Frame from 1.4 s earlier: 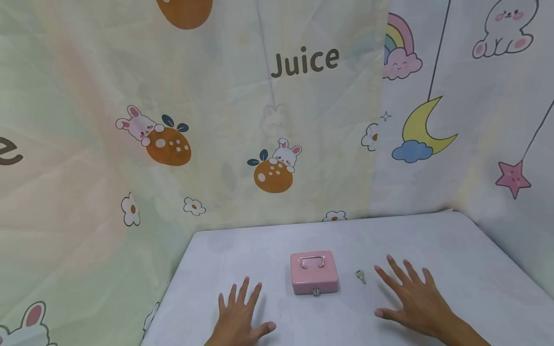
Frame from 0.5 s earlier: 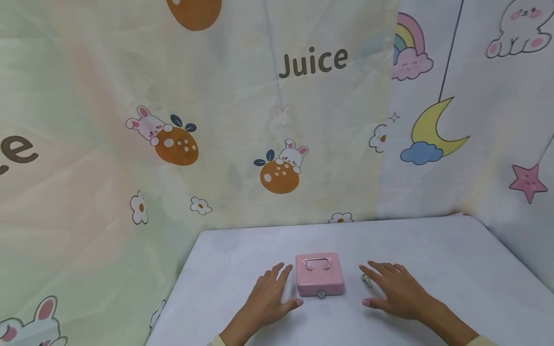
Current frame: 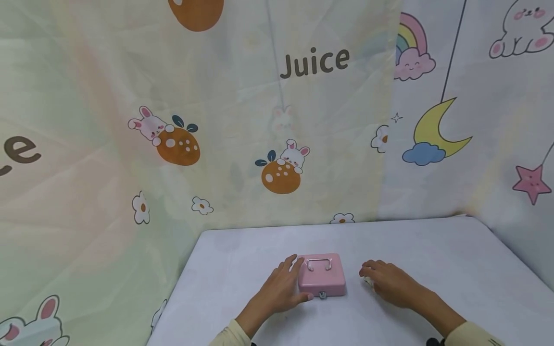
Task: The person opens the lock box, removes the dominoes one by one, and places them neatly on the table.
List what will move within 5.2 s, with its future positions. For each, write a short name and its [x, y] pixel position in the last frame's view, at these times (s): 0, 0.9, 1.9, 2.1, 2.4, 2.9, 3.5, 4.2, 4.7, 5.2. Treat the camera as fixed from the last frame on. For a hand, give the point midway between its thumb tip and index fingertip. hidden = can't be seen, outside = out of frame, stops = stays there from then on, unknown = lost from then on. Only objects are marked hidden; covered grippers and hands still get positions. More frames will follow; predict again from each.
small silver keys on a ring: [368, 280] [370, 280] [374, 281] [375, 283] [376, 284] [376, 286] [378, 287] [378, 285] [370, 289] [365, 291]
right hand: [370, 286] [371, 287] [375, 290] [378, 292] [381, 293] [381, 293] [383, 292] [384, 292] [376, 297] [371, 300]

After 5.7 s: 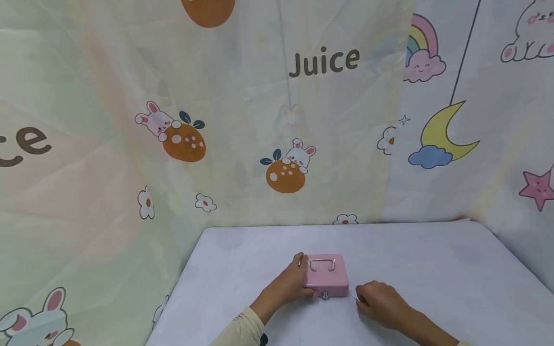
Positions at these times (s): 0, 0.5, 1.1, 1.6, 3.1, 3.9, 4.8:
small silver keys on a ring: [357, 299] [348, 302] [334, 303] [331, 302] [327, 300] stops
right hand: [363, 308] [354, 314] [341, 318] [337, 314] [334, 311] stops

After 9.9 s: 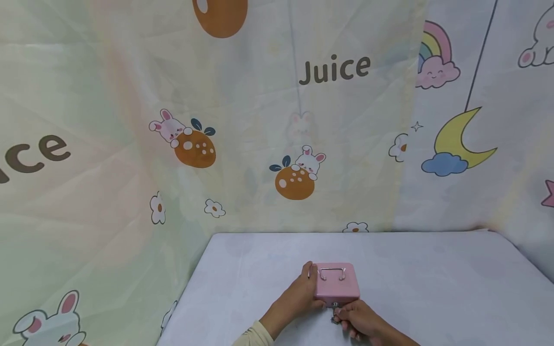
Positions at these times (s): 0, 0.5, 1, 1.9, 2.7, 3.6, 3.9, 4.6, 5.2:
right hand: [338, 321] [339, 322] [339, 322] [353, 320] [363, 291] [352, 288] stops

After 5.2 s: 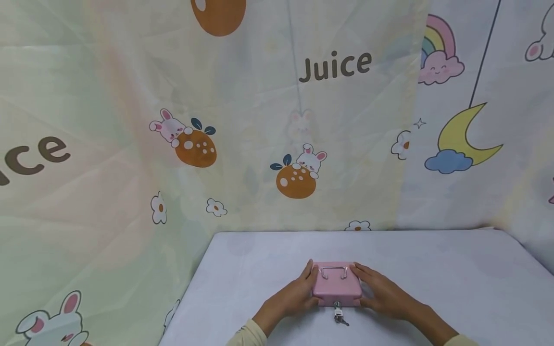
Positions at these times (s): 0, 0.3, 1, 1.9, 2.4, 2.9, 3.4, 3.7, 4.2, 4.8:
left hand: [323, 285] [322, 285] [322, 284] [321, 274] [322, 267] [320, 261] [320, 256] [320, 253] [317, 249] [317, 245]
right hand: [355, 285] [355, 285] [355, 284] [355, 275] [355, 270] [354, 264] [352, 258] [351, 256] [350, 252] [350, 249]

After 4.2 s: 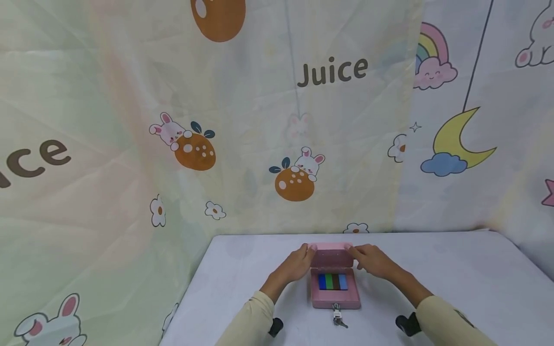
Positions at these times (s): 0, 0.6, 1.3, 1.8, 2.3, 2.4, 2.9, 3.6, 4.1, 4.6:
left hand: [316, 250] [316, 247] [313, 251] [313, 270] [326, 283] stops
right hand: [348, 253] [349, 251] [358, 249] [360, 266] [337, 283] [335, 284] [328, 288] [324, 287] [319, 289] [317, 291]

